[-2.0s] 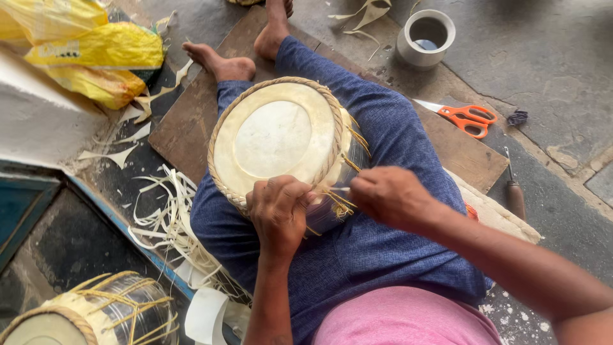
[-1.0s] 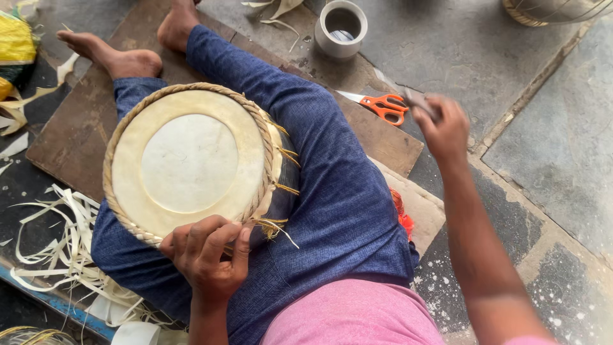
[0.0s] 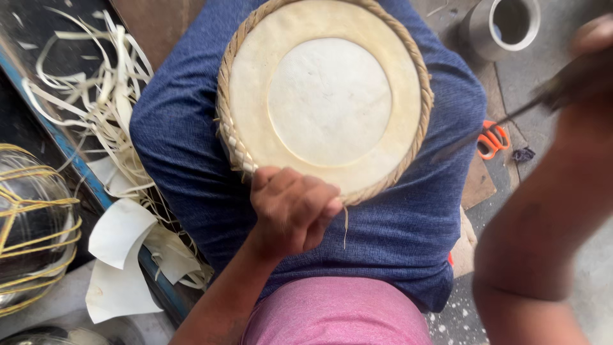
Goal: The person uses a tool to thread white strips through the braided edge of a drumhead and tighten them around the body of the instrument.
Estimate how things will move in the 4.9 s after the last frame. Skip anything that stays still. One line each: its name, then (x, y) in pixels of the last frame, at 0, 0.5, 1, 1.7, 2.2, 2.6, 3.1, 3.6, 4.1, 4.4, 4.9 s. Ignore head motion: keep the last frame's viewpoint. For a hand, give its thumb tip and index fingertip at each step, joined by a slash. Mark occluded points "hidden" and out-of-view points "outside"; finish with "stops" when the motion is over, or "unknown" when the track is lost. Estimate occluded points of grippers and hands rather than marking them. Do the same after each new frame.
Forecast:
drum with cream head and braided rim: (324, 103) (322, 100) (313, 102) (304, 96) (339, 106) stops
awl with dark wooden handle: (560, 88) (414, 98) (355, 118) (345, 155) (383, 134) stops
long white lacing strip: hidden hidden hidden hidden hidden hidden hidden hidden (168, 189) (157, 226) outside
left hand: (341, 198)/(335, 188) (329, 191)/(328, 172) (311, 159)/(309, 139) (309, 161)/(309, 145) (250, 208)/(244, 198) (124, 171)/(118, 168) (132, 161)/(126, 163) (190, 196)/(184, 199) (184, 195)/(178, 198) (148, 199)/(148, 189) (36, 302)/(19, 310)
right hand: (464, 113)/(463, 114) (474, 65)/(433, 68) (395, 10)/(368, 52) (403, 48)/(378, 90) (471, 96)/(471, 93) (441, 114)/(435, 111) (432, 128)/(425, 121) (437, 156)/(429, 145) (440, 146)/(438, 137) (458, 148)/(462, 140) (483, 175)/(490, 165)

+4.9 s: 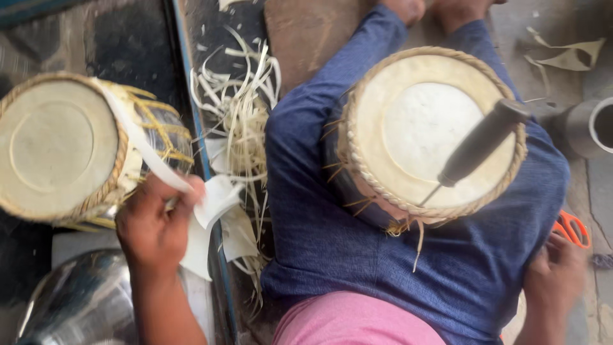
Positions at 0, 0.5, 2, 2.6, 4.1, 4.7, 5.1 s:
drum with cream head and braided rim: (429, 136) (429, 136) (429, 136) (417, 143) (496, 141) (547, 143) (547, 143)
awl with dark wooden handle: (474, 150) (474, 150) (474, 150) (474, 150) outside outside outside
long white lacing strip: (158, 165) (438, 266) (318, 260) (318, 252) (403, 257) (424, 173) (542, 162)
left hand: (202, 191)/(193, 191) (390, 290)/(399, 275) (391, 225)/(393, 220) (399, 221)/(393, 223) (410, 210)/(433, 208) (395, 190)/(389, 176) (377, 191)/(369, 177)
right hand: (539, 242)/(548, 236) (441, 259)/(435, 248) (423, 220)/(436, 215) (432, 207)/(441, 197) (598, 209)/outside (460, 193)/(486, 173) (527, 170)/(496, 170)

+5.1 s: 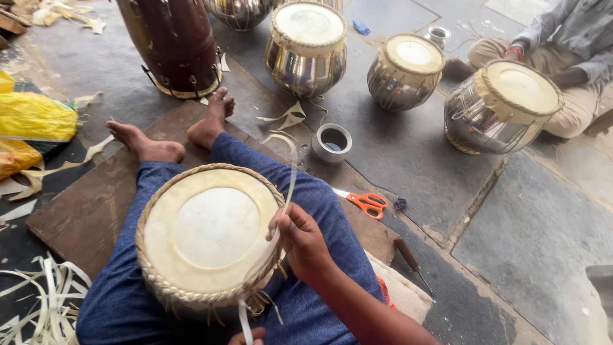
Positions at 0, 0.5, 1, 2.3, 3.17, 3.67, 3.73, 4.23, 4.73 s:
drum with cream head and braided rim: (213, 238) (213, 238) (213, 238) (211, 254) (215, 248) (224, 213) (223, 209) (147, 145) (164, 247)
awl with dark wooden handle: (410, 260) (410, 260) (410, 260) (410, 260) (397, 219) (395, 209) (395, 190) (337, 132) (294, 202)
long white lacing strip: (284, 213) (258, 286) (276, 219) (237, 233) (220, 239) (227, 226) stops
left hand: (217, 318)/(201, 312) (261, 317)/(260, 316) (252, 316)/(256, 316) (237, 311)/(245, 303) (232, 330)/(225, 315) (227, 298)/(214, 289) (227, 303)/(214, 295) (239, 313)/(224, 299) (236, 298)/(221, 289)
right hand: (277, 227)/(268, 237) (258, 256)/(256, 264) (256, 251)/(254, 264) (234, 278)/(237, 280) (368, 206)/(370, 199) (386, 218)/(396, 205) (392, 194)/(397, 181) (344, 133)/(346, 125) (309, 157)/(294, 154)

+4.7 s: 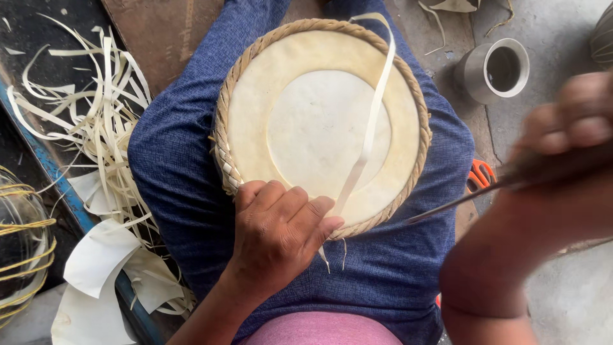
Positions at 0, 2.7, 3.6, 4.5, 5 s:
drum with cream head and braided rim: (322, 129) (401, 179) (350, 205) (363, 228) (380, 220)
awl with dark wooden handle: (536, 171) (297, 142) (332, 143) (350, 172) (422, 103)
long white lacing strip: (369, 142) (369, 142) (403, 108) (327, 232) (367, 214)
left hand: (340, 223)/(329, 202) (332, 197)/(314, 205) (313, 240)/(293, 248) (323, 233)/(298, 232) (344, 239)/(357, 233)

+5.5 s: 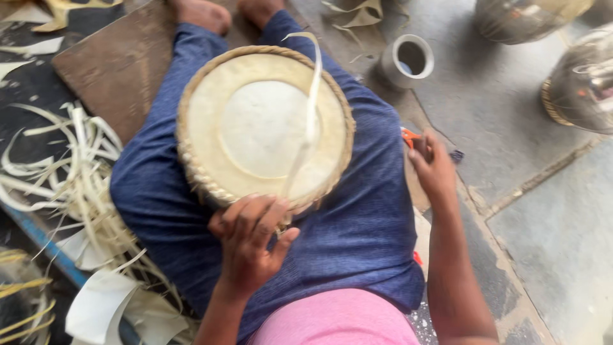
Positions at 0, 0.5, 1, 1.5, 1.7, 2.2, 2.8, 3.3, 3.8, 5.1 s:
drum with cream head and braided rim: (265, 131) (273, 134) (272, 127) (276, 131) (265, 131) (269, 140) (270, 141) (269, 145) (269, 146) (274, 136)
awl with dark wooden handle: (421, 149) (342, 276) (353, 278) (353, 278) (353, 278) (345, 258) (356, 193) (342, 224) (350, 244) (349, 258)
left hand: (297, 230)/(284, 204) (291, 229)/(278, 203) (281, 221)/(279, 204) (296, 214)/(289, 207) (300, 212)/(292, 208) (296, 228)/(300, 210) (310, 227)/(307, 221) (309, 226)/(306, 219) (310, 226)/(306, 220) (304, 201)/(297, 186)
right hand: (406, 150)/(424, 126) (347, 280)/(340, 256) (292, 205)/(302, 197) (293, 195)/(300, 191) (306, 166)/(319, 165) (349, 271)/(344, 251) (411, 189)/(416, 161) (374, 247)/(372, 202) (376, 263)/(363, 238) (357, 252)/(337, 230)

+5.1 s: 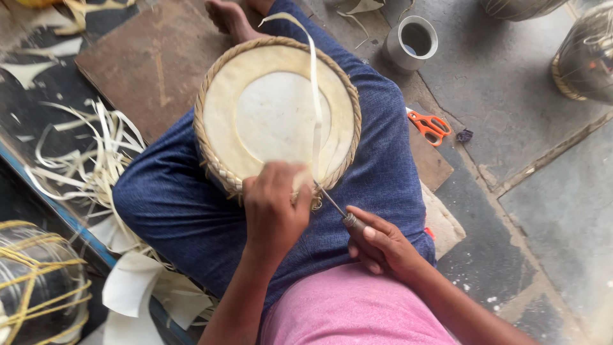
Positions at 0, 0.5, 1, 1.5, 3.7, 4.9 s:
awl with dark wooden handle: (359, 233) (376, 242) (376, 242) (376, 242) (381, 222) (391, 259)
long white lacing strip: (316, 110) (390, 224) (387, 203) (330, 252) (406, 197) (390, 232)
left hand: (310, 180)/(303, 165) (358, 215)/(363, 204) (333, 211)/(323, 206) (380, 242)/(375, 227) (319, 183)/(309, 180) (311, 187)/(304, 188)
right hand: (368, 229)/(348, 210) (371, 219)/(358, 225) (386, 243)/(375, 242) (364, 252)/(356, 245) (399, 247)/(397, 239) (452, 253)/(442, 219)

